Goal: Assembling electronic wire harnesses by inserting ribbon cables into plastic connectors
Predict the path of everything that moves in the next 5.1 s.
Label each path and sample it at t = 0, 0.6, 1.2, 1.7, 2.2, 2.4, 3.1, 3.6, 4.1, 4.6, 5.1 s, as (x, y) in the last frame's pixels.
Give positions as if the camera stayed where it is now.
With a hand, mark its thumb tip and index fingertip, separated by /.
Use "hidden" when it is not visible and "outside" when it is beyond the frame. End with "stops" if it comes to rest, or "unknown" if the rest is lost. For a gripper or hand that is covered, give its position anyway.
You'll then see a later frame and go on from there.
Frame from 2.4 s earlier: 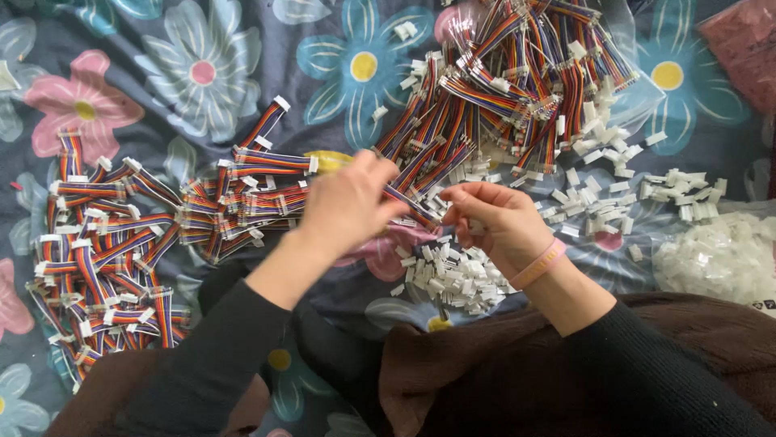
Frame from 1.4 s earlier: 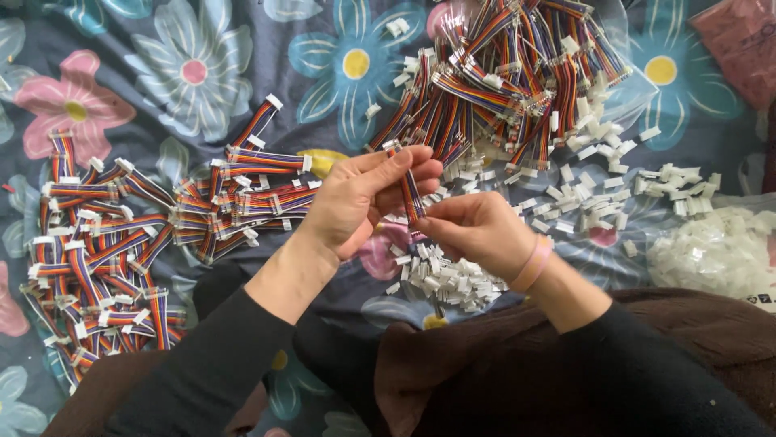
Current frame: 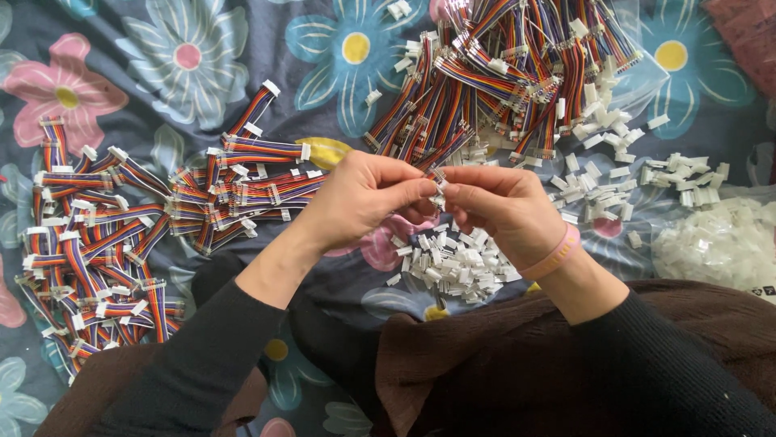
rainbow ribbon cable: (430, 198) (418, 206) (384, 224) (395, 214) (403, 205) (403, 200) (402, 196) (413, 193) (414, 193) (396, 188) (415, 193)
white plastic connector: (440, 194) (441, 192) (438, 205) (436, 206) (441, 198) (441, 195) (437, 194) (443, 187) (442, 189) (424, 186) (444, 188)
left hand: (435, 189)/(441, 196) (443, 201)/(449, 219) (424, 218)/(421, 233) (423, 220)/(420, 227) (433, 206)/(439, 226) (428, 203)/(430, 218) (425, 194)/(420, 208) (437, 194)/(423, 191) (418, 198)/(411, 190) (403, 200)/(396, 198) (423, 202)/(414, 195)
right hand: (449, 190)/(442, 177) (443, 195)/(427, 184) (446, 203)/(433, 192) (442, 208)/(433, 194) (442, 197)/(437, 185) (441, 197)/(437, 182) (435, 195)/(435, 184) (442, 188)/(439, 176) (443, 192)/(437, 179) (434, 197)/(429, 189) (446, 186)/(438, 193)

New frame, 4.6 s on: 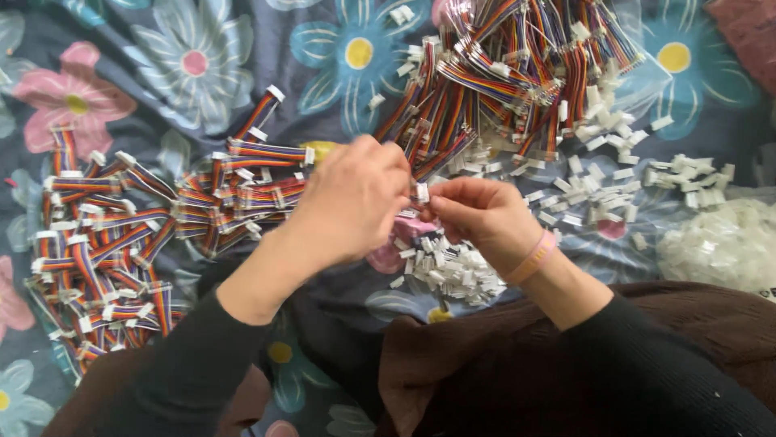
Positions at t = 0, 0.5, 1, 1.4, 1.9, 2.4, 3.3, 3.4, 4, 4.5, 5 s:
rainbow ribbon cable: (394, 194) (413, 199) (307, 193) (227, 189) stops
rainbow ribbon cable: hidden hidden (403, 203) (415, 198) (420, 192) (406, 171) (426, 218) (422, 239) (400, 200) (399, 221) (394, 235)
white plastic connector: (422, 192) (442, 194) (345, 185) (262, 176) stops
white plastic connector: hidden hidden hidden hidden hidden hidden (458, 213) (457, 213) (450, 210) (439, 200) (442, 214)
left hand: (401, 206)/(394, 204) (420, 208)/(412, 201) (288, 185)/(286, 184) (389, 213)/(382, 204) (400, 184)/(401, 182) (444, 198)/(452, 193) (443, 199)/(455, 201) (450, 215)/(461, 216) (430, 181)/(439, 188) (429, 217)/(435, 221) (429, 228)/(438, 228)
right hand: (432, 202)/(427, 194) (444, 192)/(436, 199) (455, 172)/(440, 179) (454, 183)/(444, 168) (440, 194)/(433, 199) (427, 212)/(421, 208) (453, 170)/(440, 176) (445, 177)/(434, 190) (453, 198)/(434, 176) (442, 197)/(435, 196) (434, 210)/(426, 205)

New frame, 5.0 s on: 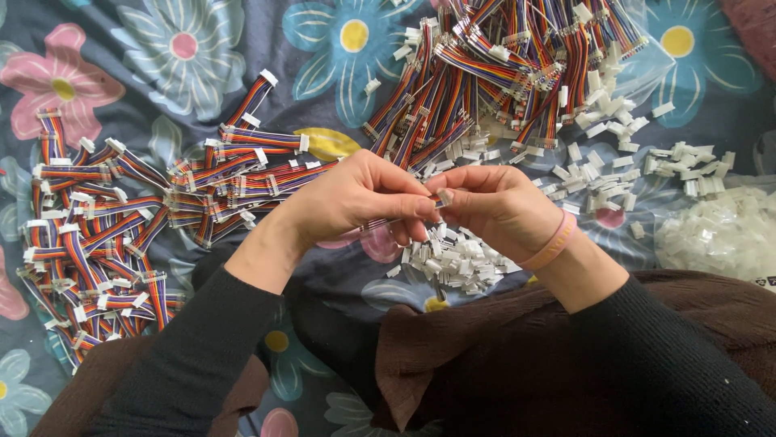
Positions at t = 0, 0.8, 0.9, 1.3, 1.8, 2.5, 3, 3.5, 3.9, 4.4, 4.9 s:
rainbow ribbon cable: (395, 216) (391, 209) (390, 211) (381, 212) (379, 212) (378, 212) (381, 212) (384, 209) (389, 208) (397, 201) (397, 198)
left hand: (431, 210)/(440, 211) (433, 208)/(440, 209) (427, 207)/(431, 213) (424, 209)/(424, 218) (423, 209)/(423, 218) (426, 208)/(424, 217) (426, 209)/(424, 218) (424, 207)/(422, 217) (421, 213)/(421, 219) (432, 199)/(433, 213) (413, 192)/(420, 209)
right hand: (435, 193)/(427, 188) (448, 191)/(437, 178) (453, 183)/(442, 174) (453, 190)/(442, 179) (450, 191)/(441, 179) (450, 188)/(440, 179) (449, 189)/(441, 179) (450, 189)/(441, 178) (442, 197)/(437, 186) (438, 190)/(437, 179) (432, 191)/(434, 179)

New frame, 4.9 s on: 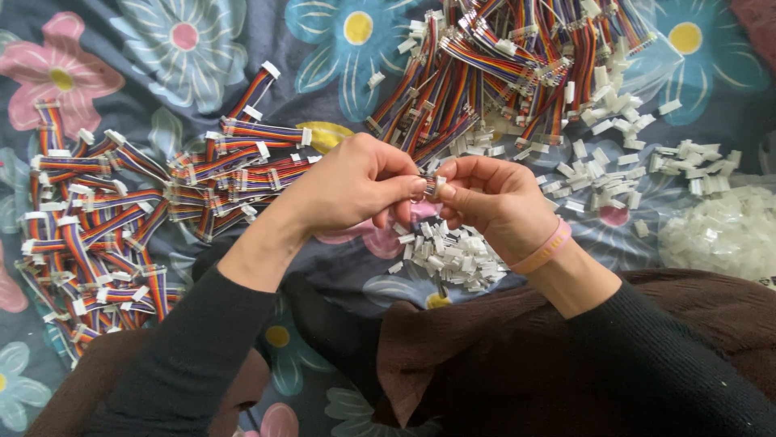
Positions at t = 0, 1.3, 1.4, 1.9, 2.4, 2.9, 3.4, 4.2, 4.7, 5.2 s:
rainbow ribbon cable: (403, 194) (413, 185) (416, 185) (334, 185) (251, 186) stops
rainbow ribbon cable: hidden (410, 142) (410, 142) (410, 142) (440, 134) (429, 130) (428, 190) (427, 188) (430, 203) (388, 212)
white plastic connector: hidden hidden hidden hidden hidden hidden hidden (464, 202) (450, 186) (447, 187)
left hand: (417, 188)/(425, 205) (429, 186)/(417, 197) (430, 186)/(417, 195) (328, 151)/(316, 158) (440, 164)/(424, 170) (445, 174)/(455, 163) (450, 168)/(466, 178) (446, 187)/(455, 189) (451, 206)/(458, 210) (429, 209)/(431, 218)
right hand: (436, 187)/(438, 175) (435, 186)/(435, 175) (434, 188)/(436, 177) (448, 166)/(443, 163) (431, 178)/(419, 180) (432, 191)/(420, 193) (463, 158)/(445, 158) (459, 184)/(442, 161) (451, 190)/(438, 151) (458, 184)/(448, 177)

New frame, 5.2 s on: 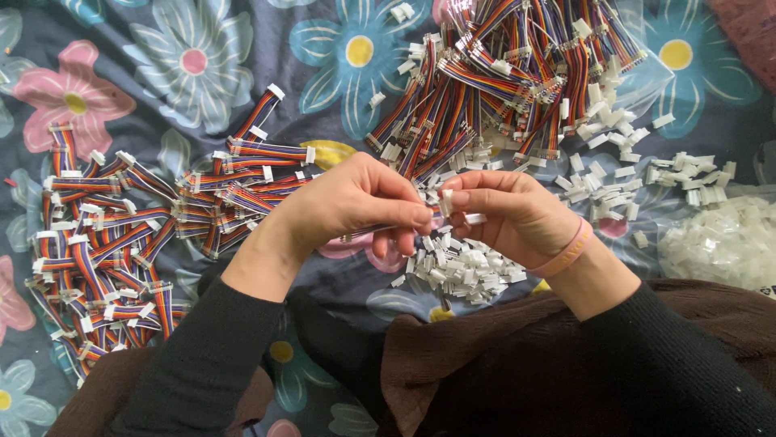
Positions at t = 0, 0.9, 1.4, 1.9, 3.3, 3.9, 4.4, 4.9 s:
rainbow ribbon cable: (388, 226) (402, 215) (402, 213) (407, 209) (283, 171) stops
rainbow ribbon cable: hidden hidden hidden hidden (439, 158) (419, 179) (444, 138) (419, 165)
white plastic connector: (446, 200) (442, 202) (442, 205) (439, 199) (322, 164) stops
left hand: (428, 223)/(431, 231) (426, 216)/(432, 220) (425, 221)/(431, 225) (431, 211)/(437, 224) (415, 183)/(402, 177) (385, 181)/(380, 171) (443, 179)/(439, 157) (427, 147)/(442, 154)
right hand: (457, 198)/(447, 191) (451, 204)/(445, 194) (446, 206)/(445, 199) (436, 201)/(437, 193) (480, 149)/(474, 144) (444, 190)/(438, 174) (435, 185)/(428, 189) (424, 209)/(426, 222)

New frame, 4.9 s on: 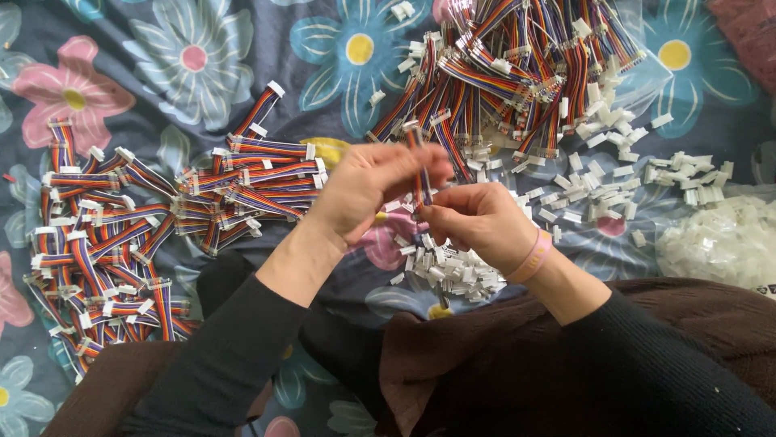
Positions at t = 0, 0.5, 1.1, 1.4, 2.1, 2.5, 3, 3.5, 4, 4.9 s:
rainbow ribbon cable: (420, 168) (432, 223) (427, 188) (421, 197) (399, 217) (393, 219) (390, 219) (390, 220) (390, 219) (396, 214)
white plastic connector: hidden hidden (467, 191) (449, 182) (449, 188) (447, 192) (447, 193) (446, 192) (447, 193) (442, 202)
left hand: (427, 150)/(443, 156) (461, 202)/(473, 200) (450, 176)/(454, 187) (446, 186)/(444, 198) (437, 218)/(437, 227) (433, 210)/(431, 223) (434, 211)/(432, 224) (431, 207)/(432, 219) (433, 209)/(432, 223) (428, 216)/(430, 222)
right hand: (424, 211)/(426, 224) (450, 173)/(445, 178) (475, 172)/(443, 142) (455, 187)/(442, 146) (456, 188)/(443, 180) (454, 193)/(443, 184) (457, 195)/(445, 186) (452, 193)/(441, 186) (453, 192)/(443, 185) (449, 201)/(440, 193)

